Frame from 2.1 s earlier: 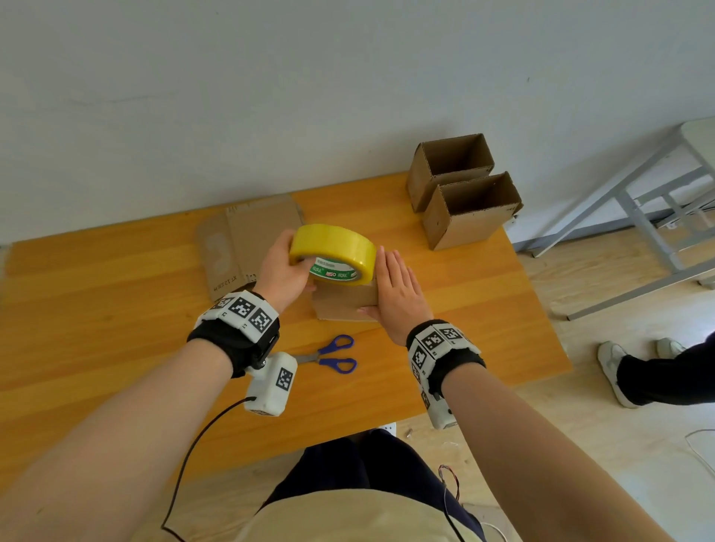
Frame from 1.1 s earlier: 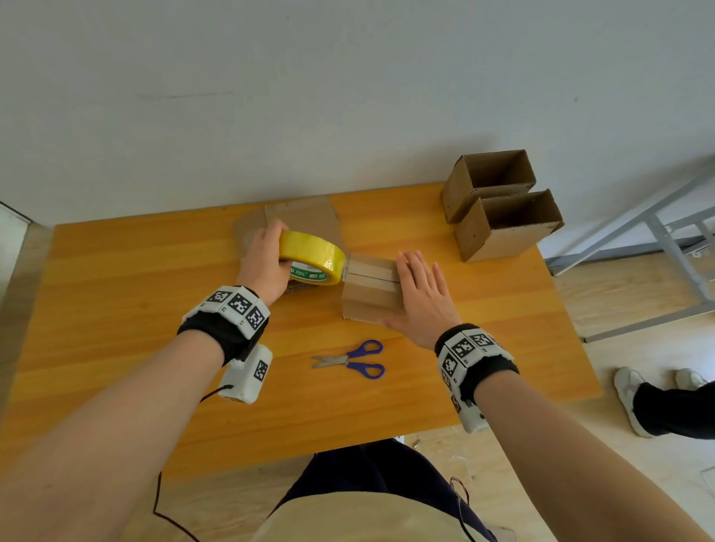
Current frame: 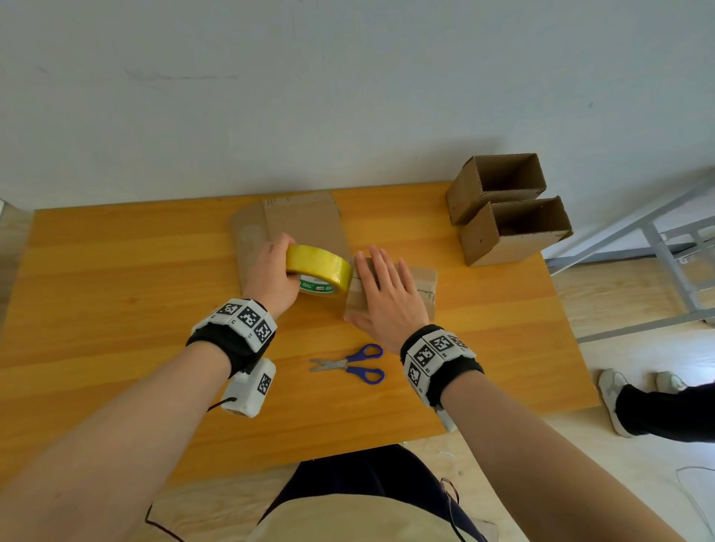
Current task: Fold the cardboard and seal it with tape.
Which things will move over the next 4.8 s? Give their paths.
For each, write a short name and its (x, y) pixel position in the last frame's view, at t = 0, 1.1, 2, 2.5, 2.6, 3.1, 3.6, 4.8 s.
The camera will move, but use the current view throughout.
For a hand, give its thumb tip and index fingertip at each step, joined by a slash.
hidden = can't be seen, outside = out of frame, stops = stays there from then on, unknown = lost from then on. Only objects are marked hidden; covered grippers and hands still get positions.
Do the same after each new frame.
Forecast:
yellow tape roll: (318, 269) (307, 307) (304, 319) (301, 321) (300, 321) (302, 321) (298, 324) (297, 316)
blue-handled scissors: (350, 364) (350, 364) (349, 363) (363, 365) (363, 371) (367, 344) (358, 333) (360, 330)
left hand: (297, 273)/(296, 251) (335, 301)/(336, 284) (329, 311)/(328, 293) stops
right hand: (346, 314)/(362, 253) (365, 329)/(367, 280) (375, 361)/(367, 348) (382, 380)/(385, 375) (378, 391)/(381, 386) (370, 364)/(366, 376) (355, 344)/(353, 363) (360, 346)/(363, 359)

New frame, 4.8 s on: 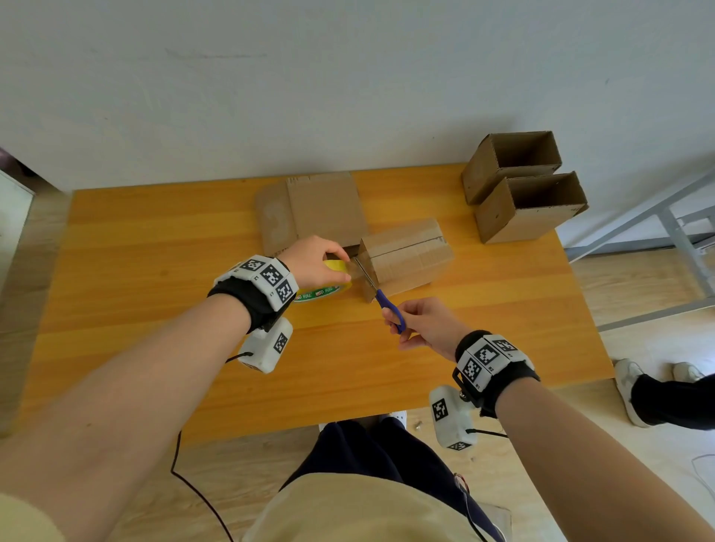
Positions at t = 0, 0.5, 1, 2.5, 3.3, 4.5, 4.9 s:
yellow tape roll: (322, 280) (324, 277) (316, 298) (326, 307) stops
blue-handled scissors: (381, 296) (392, 296) (390, 307) (385, 316) (390, 327) (382, 332) (383, 328)
left hand: (351, 275)/(350, 259) (343, 279)/(342, 264) (338, 278)/(331, 279) (328, 271)/(360, 253) (345, 263)/(365, 254) (366, 290)/(361, 228) (363, 275)/(358, 217)
right hand: (382, 309)/(384, 322) (393, 310)/(394, 322) (391, 323)/(392, 331) (378, 333)/(389, 337) (388, 336)/(406, 346) (404, 331)/(399, 326) (405, 290)/(402, 286)

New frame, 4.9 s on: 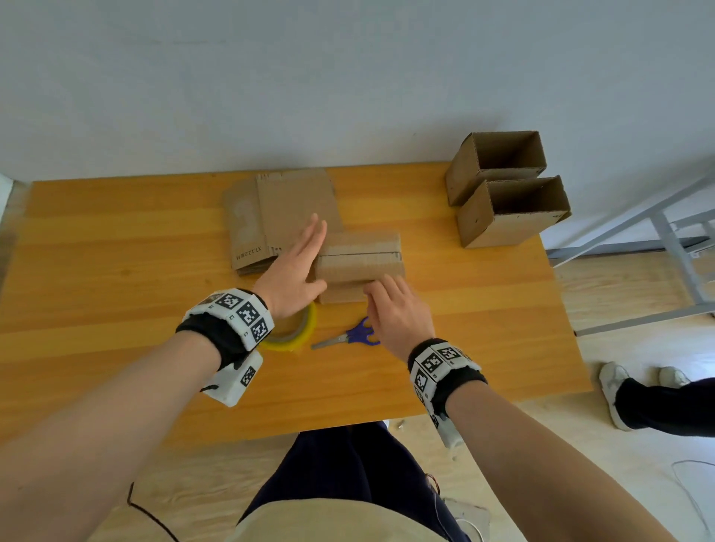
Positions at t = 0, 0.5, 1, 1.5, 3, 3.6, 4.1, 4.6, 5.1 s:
small brown cardboard box: (357, 266) (359, 265) (359, 264) (356, 265) (388, 263) (472, 265) (511, 261) (518, 261) (537, 259)
left hand: (328, 281)/(324, 221) (352, 287)/(343, 243) (354, 267)/(320, 237) (327, 243)/(312, 248) (349, 242)/(360, 243) (452, 248)/(453, 234) (506, 264)/(494, 235) (490, 258)/(494, 237) (381, 235)/(383, 226)
right hand: (373, 298)/(370, 294) (357, 278)/(360, 248) (370, 268)/(401, 231) (387, 241)/(391, 249) (430, 276)/(433, 240) (538, 268)/(534, 251) (581, 268)/(574, 248) (588, 251)/(585, 232) (477, 221)/(470, 215)

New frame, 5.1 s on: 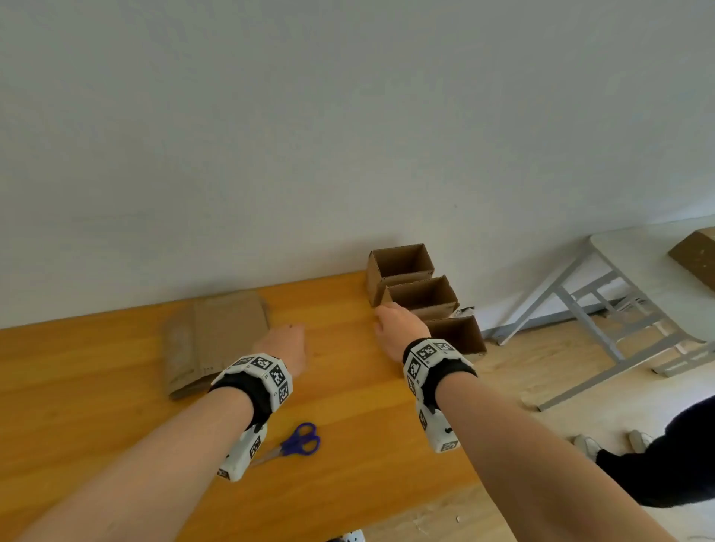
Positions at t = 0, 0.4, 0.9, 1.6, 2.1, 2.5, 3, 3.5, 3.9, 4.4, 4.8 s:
foldable brown cardboard box: (217, 339) (217, 339) (213, 336) (234, 332) (303, 349) (313, 366) (303, 365) (294, 368) (297, 370) (295, 369) (290, 371)
left hand: (298, 343)/(302, 334) (203, 359)/(206, 360) (172, 361)/(157, 352) (197, 360)/(180, 346) (257, 369)/(251, 367) (261, 384)/(257, 380) (250, 381)/(252, 368) (241, 383)/(252, 364) (248, 369)/(255, 355) (249, 356)/(256, 358) (260, 381)/(249, 354)
right hand: (375, 321)/(372, 316) (295, 333)/(291, 324) (248, 337)/(266, 318) (270, 338)/(291, 314) (343, 352)/(346, 334) (352, 367)/(354, 356) (346, 371)/(346, 356) (330, 383)/(331, 360) (347, 386)/(334, 373) (333, 351)/(332, 359) (327, 354)/(331, 353)

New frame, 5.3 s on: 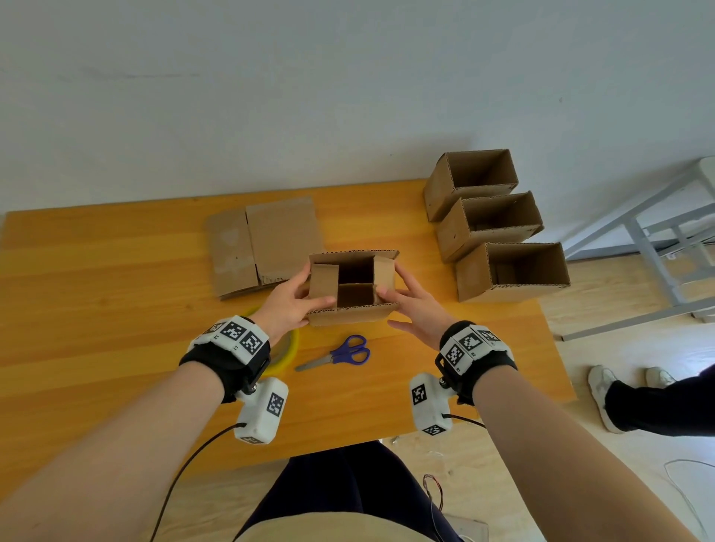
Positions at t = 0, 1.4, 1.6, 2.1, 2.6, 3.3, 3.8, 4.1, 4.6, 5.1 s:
yellow tape roll: (266, 341) (266, 341) (266, 341) (268, 344) (267, 337) (270, 308) (274, 278) (291, 274) (302, 274) (307, 270)
left hand: (333, 300)/(310, 261) (340, 283)/(336, 266) (340, 283)/(336, 266) (301, 353)/(287, 320) (257, 371)/(290, 339) (279, 320)/(287, 290) (298, 271)/(307, 265) (328, 257)/(332, 258) (335, 255)/(342, 258) (354, 253)/(346, 248)
right hand: (378, 288)/(390, 262) (388, 280)/(369, 259) (356, 301)/(353, 264) (359, 301)/(350, 268) (361, 301)/(352, 271) (359, 300)/(348, 271) (360, 302)/(348, 271) (352, 278)/(348, 273) (337, 271)/(338, 277) (359, 261)/(358, 267)

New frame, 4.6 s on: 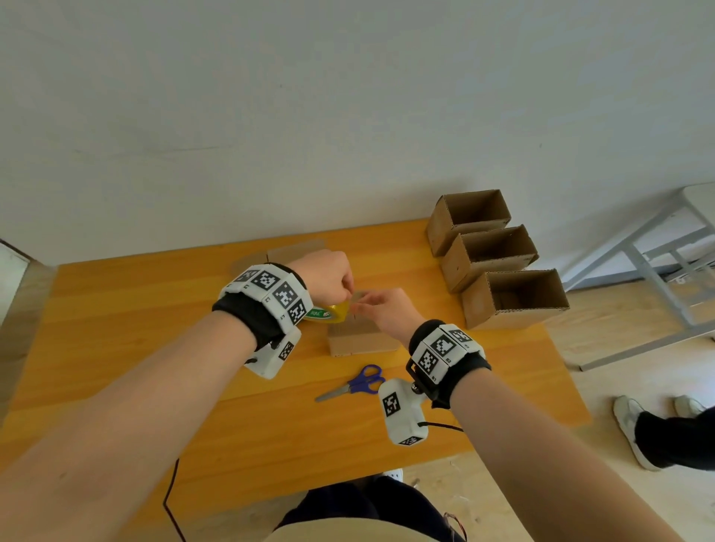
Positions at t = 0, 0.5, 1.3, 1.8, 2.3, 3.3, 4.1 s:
yellow tape roll: (320, 307) (324, 304) (337, 290) (355, 281) (352, 281) (370, 288) (368, 289)
left hand: (349, 288)/(355, 291) (366, 286)/(358, 282) (324, 298)/(309, 311) (334, 284)/(337, 293) (344, 290)/(340, 287) (354, 302)/(346, 293) (352, 303)/(342, 294)
right hand: (351, 303)/(352, 309) (370, 293)/(369, 298) (380, 298)/(387, 304) (387, 296)/(394, 303) (398, 295)/(403, 302) (413, 306)/(413, 315) (408, 308)/(399, 298)

